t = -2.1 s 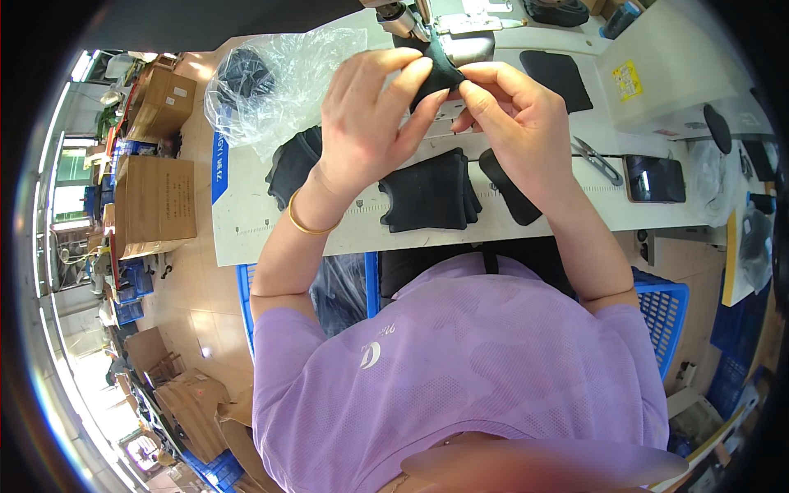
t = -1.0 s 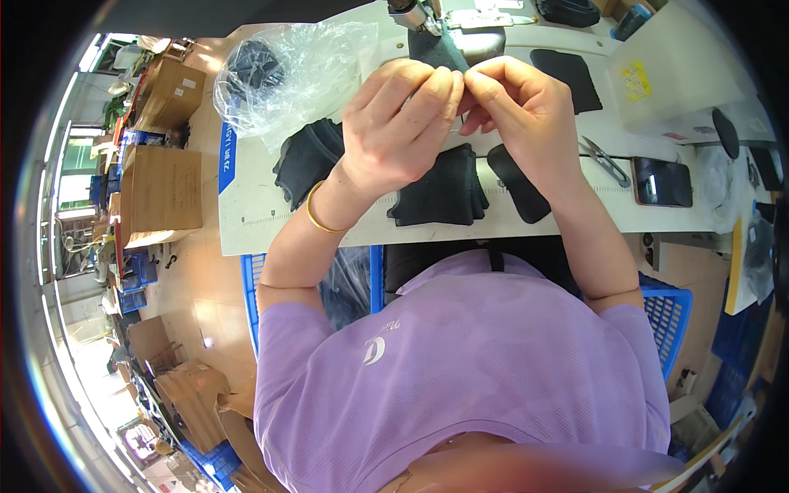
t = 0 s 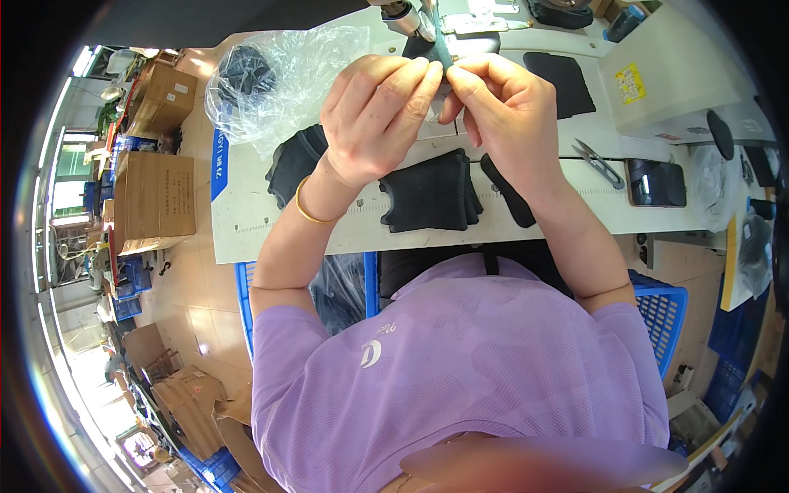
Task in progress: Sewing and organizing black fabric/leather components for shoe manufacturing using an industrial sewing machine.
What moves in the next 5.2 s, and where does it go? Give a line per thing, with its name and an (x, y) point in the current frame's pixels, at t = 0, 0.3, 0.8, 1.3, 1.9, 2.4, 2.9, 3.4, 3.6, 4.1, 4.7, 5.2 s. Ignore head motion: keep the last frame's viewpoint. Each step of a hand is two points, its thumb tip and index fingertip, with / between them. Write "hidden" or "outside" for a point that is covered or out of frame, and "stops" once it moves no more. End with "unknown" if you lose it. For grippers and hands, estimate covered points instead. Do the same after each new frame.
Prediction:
stitched black fabric shoe piece: (428, 51) (425, 47) (421, 53) (415, 58) (416, 60) (374, 92) (385, 178) (305, 170) (292, 174) stops
rounded black lining piece: (509, 195) (509, 195) (509, 195) (509, 195) (509, 195) (509, 195) (509, 195) (509, 195) (509, 195) (475, 191) (473, 192) (455, 187)
notched black fabric panel: (427, 192) (427, 192) (427, 192) (427, 192) (427, 192) (427, 192) (427, 192) (427, 192) (427, 192) (427, 192) (429, 208) (417, 214)
left hand: (416, 100)/(433, 69) (410, 89)/(427, 58) (403, 64)/(421, 45) (405, 52)/(419, 38) (406, 50)/(418, 38) (353, 77)/(365, 71) (350, 149)/(369, 148) (330, 180)/(312, 155) (422, 194)/(403, 166) (458, 181)/(449, 168) (448, 184)/(450, 177) (444, 182)/(449, 177)
right hand: (454, 75)/(442, 85) (451, 72)/(437, 76) (451, 87)/(437, 96) (441, 93)/(430, 101) (430, 122)/(423, 133) (450, 131)/(449, 127) (431, 154)/(429, 147) (526, 154)/(538, 135) (537, 171)/(554, 155) (534, 163)/(538, 143) (548, 150)/(545, 140) (552, 147)/(550, 136)

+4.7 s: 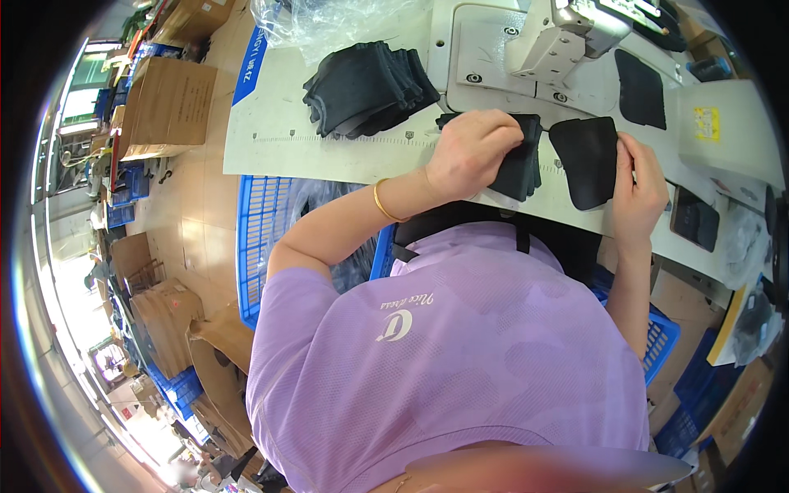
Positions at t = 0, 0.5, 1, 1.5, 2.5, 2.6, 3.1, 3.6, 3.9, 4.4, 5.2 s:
rounded black lining piece: (586, 160) (603, 146) (616, 152) (619, 152) (572, 85) (570, 79) (572, 57) (570, 60) (576, 53) (570, 52) (548, 42)
notched black fabric panel: (508, 160) (506, 162) (589, 149) (608, 148) (578, 67) (575, 60) (576, 40) (574, 43) (578, 37) (573, 40) (552, 32)
left hand: (513, 143)/(519, 136) (515, 139)/(525, 136) (554, 100)/(550, 89) (559, 97)/(549, 84) (544, 23)/(541, 15) (539, 13)/(540, 8) outside outside (542, 5)/outside (544, 8)/outside outside
right hand: (621, 147)/(620, 137) (631, 147)/(634, 135) (590, 127)/(589, 106) (584, 129)/(582, 111) (583, 92)/(569, 88) (585, 80)/(568, 77) (587, 58)/(568, 57) (587, 57)/(567, 55) (585, 71)/(568, 77) (582, 74)/(555, 82) (574, 69)/(548, 71)

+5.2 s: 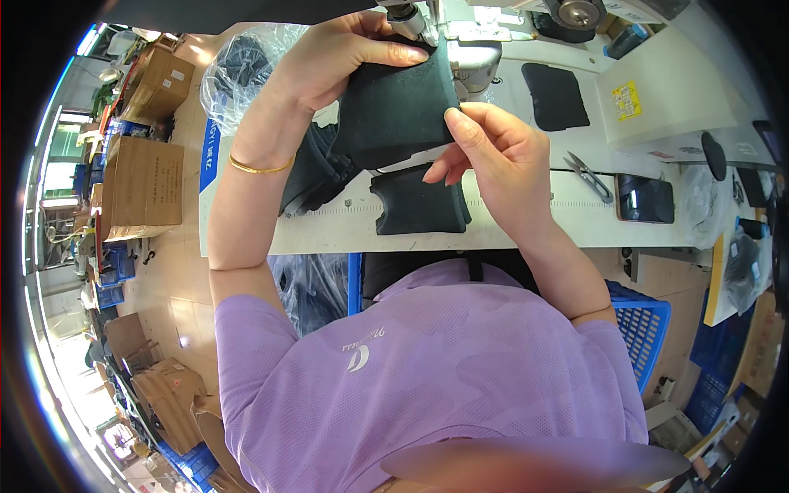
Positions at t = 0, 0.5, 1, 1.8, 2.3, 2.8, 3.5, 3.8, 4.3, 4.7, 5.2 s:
rounded black lining piece: (397, 113) (390, 100) (387, 85) (433, 67) (429, 66) (426, 62) (425, 55) (423, 55) (415, 60) stops
notched black fabric panel: (396, 105) (389, 85) (387, 70) (431, 62) (428, 61) (425, 58) (424, 52) (422, 53) (416, 59) stops
left hand: (409, 52)/(415, 29) (403, 40)/(414, 19) (399, 10)/outside (422, 106)/(435, 85) (426, 115)/(441, 92) (416, 115)/(436, 86) (407, 93)/(425, 64) (402, 80)/(423, 52) (401, 61)/(421, 41) (403, 59)/(421, 40) (405, 52)/(421, 41)
right hand: (451, 115)/(435, 122) (449, 95)/(431, 104) (445, 82)/(421, 87) (464, 97)/(451, 98) (461, 94)/(445, 106) (457, 93)/(441, 106) (450, 77)/(430, 88) (450, 82)/(431, 93) (443, 91)/(427, 103) (436, 99)/(422, 111) unknown

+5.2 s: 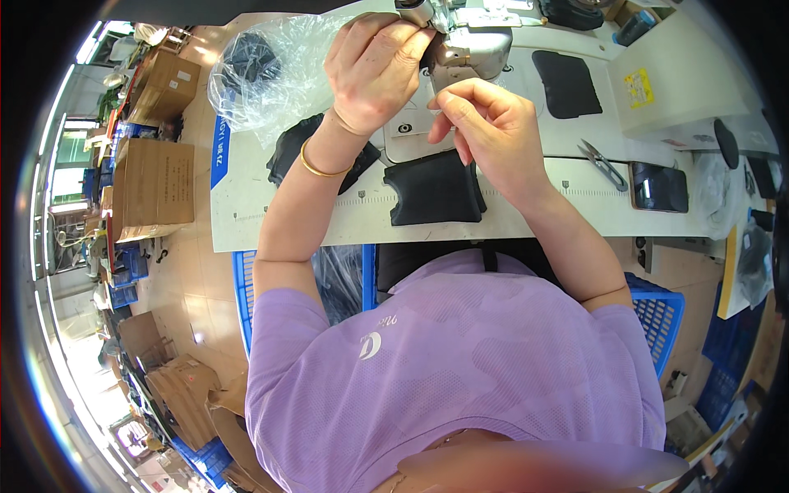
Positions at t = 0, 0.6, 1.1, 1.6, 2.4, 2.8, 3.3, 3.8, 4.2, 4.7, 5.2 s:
rounded black lining piece: (427, 51) (418, 48) (391, 134) (358, 137) (307, 156) stops
notched black fabric panel: (427, 49) (418, 47) (389, 147) (357, 146) (309, 160) stops
rounded black lining piece: (567, 84) (567, 84) (567, 84) (567, 84) (569, 81) (567, 78) (569, 77) (563, 130) (528, 161) (682, 213) (760, 198)
notched black fabric panel: (432, 189) (432, 189) (432, 189) (432, 189) (432, 189) (432, 189) (439, 199) (424, 206) (439, 218) (445, 200) (443, 200)
left hand: (414, 41)/(429, 29) (419, 35)/(416, 27) (348, 115)/(364, 114) (305, 134)/(315, 124) (469, 171)/(458, 149) (467, 177)/(463, 164) (459, 164)/(461, 154) (434, 154)/(446, 147) (444, 177)/(447, 162) (439, 167)/(434, 153) (434, 166)/(422, 161)

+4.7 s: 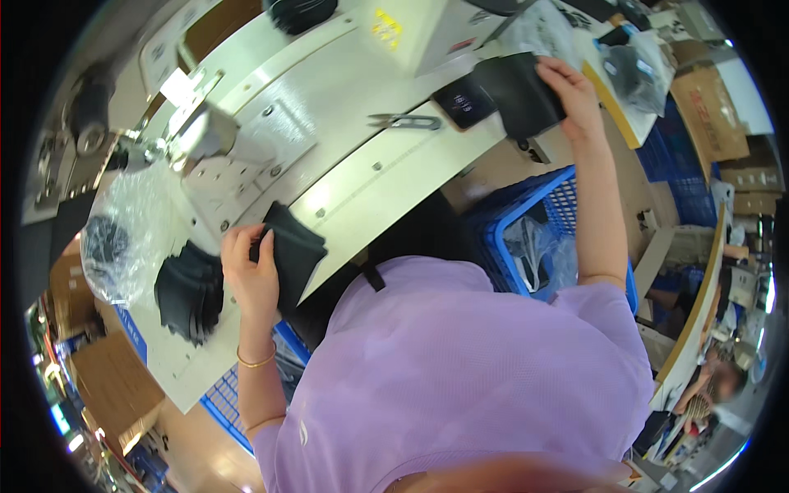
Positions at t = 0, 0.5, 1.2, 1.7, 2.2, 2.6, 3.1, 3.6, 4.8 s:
rounded black lining piece: (520, 95) (600, 23) hidden hidden hidden hidden hidden hidden hidden
stack of stitched black pieces: (190, 292) (190, 292) (190, 292) (190, 292) (191, 289) (198, 291) (203, 305) (198, 291) (526, 209)
left hand: (270, 234)/(260, 225) (268, 235)/(257, 238) (278, 232)/(269, 233) (165, 339)/(175, 342) (197, 301)/(179, 310) (205, 310)/(178, 313) (229, 329)/(177, 306) (227, 321)/(201, 306) (448, 246)/(447, 245)
right hand: (542, 67)/(536, 59) (620, 23)/(625, 24) (362, 187)/(341, 172) (208, 260)/(212, 239) (174, 285)/(191, 274) (198, 311)/(190, 264) (228, 318)/(175, 270) (214, 322)/(186, 276) (531, 211)/(527, 210)

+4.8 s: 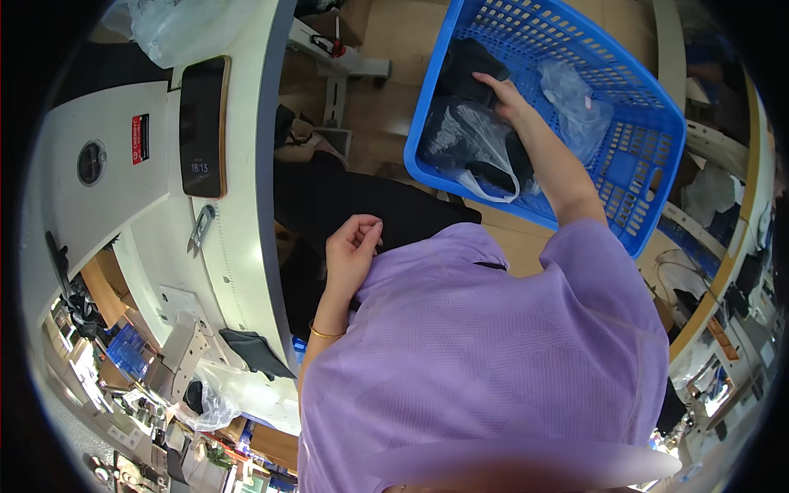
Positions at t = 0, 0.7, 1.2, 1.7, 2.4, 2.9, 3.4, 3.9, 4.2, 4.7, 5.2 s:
clear plastic bag: (216, 397) (216, 397) (216, 397) (206, 400) (185, 351) (181, 354) (205, 349) (234, 362) (291, 425) (317, 443) (592, 85)
tied bundle of black fabric pieces: (195, 396) (195, 396) (195, 396) (195, 396) (200, 393) (193, 374) (214, 399) (223, 389) (230, 380) (233, 391) (233, 391)
left hand: (379, 226)/(379, 223) (381, 242)/(380, 230) (208, 395)/(203, 414) (205, 416)/(199, 417) (213, 388)/(211, 379) (214, 401)/(212, 388) (219, 389)/(218, 383) (249, 413)/(238, 406) (312, 468)/(307, 463) outside/(331, 487) outside
right hand: (475, 74)/(474, 72) (504, 45)/(511, 35) (261, 368)/(254, 380) (200, 385)/(189, 380) (203, 395)/(188, 398) (195, 382)/(179, 375) (222, 400)/(185, 390) (221, 399)/(203, 374) (227, 393)/(207, 366) (347, 458)/(293, 461) (612, 73)/(613, 74)

